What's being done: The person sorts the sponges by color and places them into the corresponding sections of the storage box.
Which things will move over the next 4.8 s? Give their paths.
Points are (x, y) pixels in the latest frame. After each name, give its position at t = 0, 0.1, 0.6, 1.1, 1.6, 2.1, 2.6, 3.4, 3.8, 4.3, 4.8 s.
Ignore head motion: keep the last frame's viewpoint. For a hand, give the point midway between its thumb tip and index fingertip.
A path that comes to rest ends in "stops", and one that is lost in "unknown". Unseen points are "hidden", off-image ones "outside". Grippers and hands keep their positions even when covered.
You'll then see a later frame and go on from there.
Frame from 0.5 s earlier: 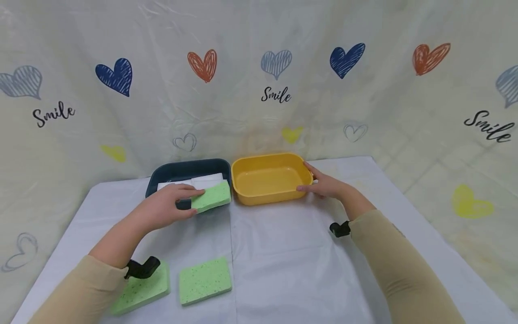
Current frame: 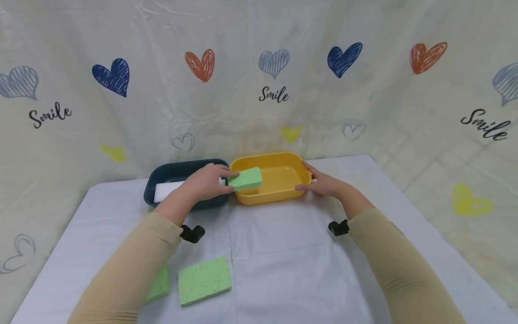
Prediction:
speckled green sponge: (205, 281) (205, 281) (205, 281) (205, 281) (205, 281) (205, 281) (205, 281) (205, 281) (205, 282) (204, 271) (216, 241)
left hand: (243, 183) (247, 181) (254, 183) (252, 181) (247, 179) (230, 198) (211, 242) (201, 287) (202, 290) (199, 273) (210, 246)

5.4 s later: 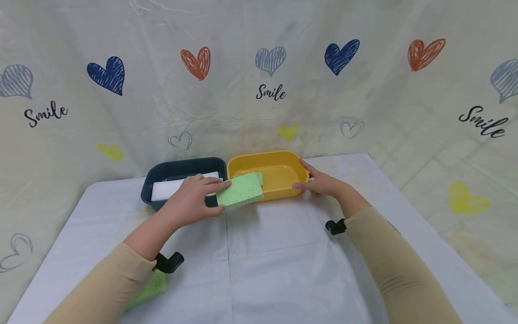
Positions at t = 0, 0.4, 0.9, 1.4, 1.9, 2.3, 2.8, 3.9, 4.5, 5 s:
speckled green sponge: (239, 192) (260, 176) (274, 169) (281, 175) stops
speckled green sponge: (151, 289) (151, 289) (151, 289) (151, 289) (151, 289) (151, 289) (151, 289) (151, 289) (133, 286) (133, 285)
left hand: (235, 197) (258, 180) (274, 173) (280, 177) (281, 180) (281, 175) (268, 173) (191, 234) (155, 281) (149, 287)

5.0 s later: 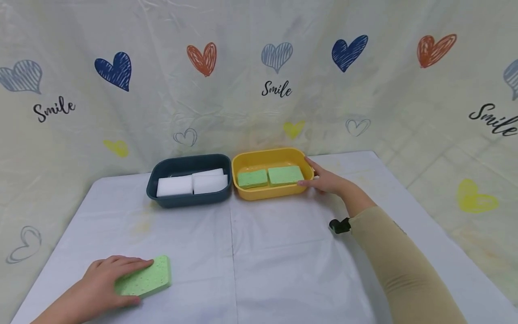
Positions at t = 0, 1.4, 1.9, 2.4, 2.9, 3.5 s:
speckled green sponge: (142, 278) (196, 214) (227, 192) (260, 170) (269, 171) (266, 172)
left hand: (155, 282) (203, 218) (233, 192) (266, 170) (276, 171) (272, 172)

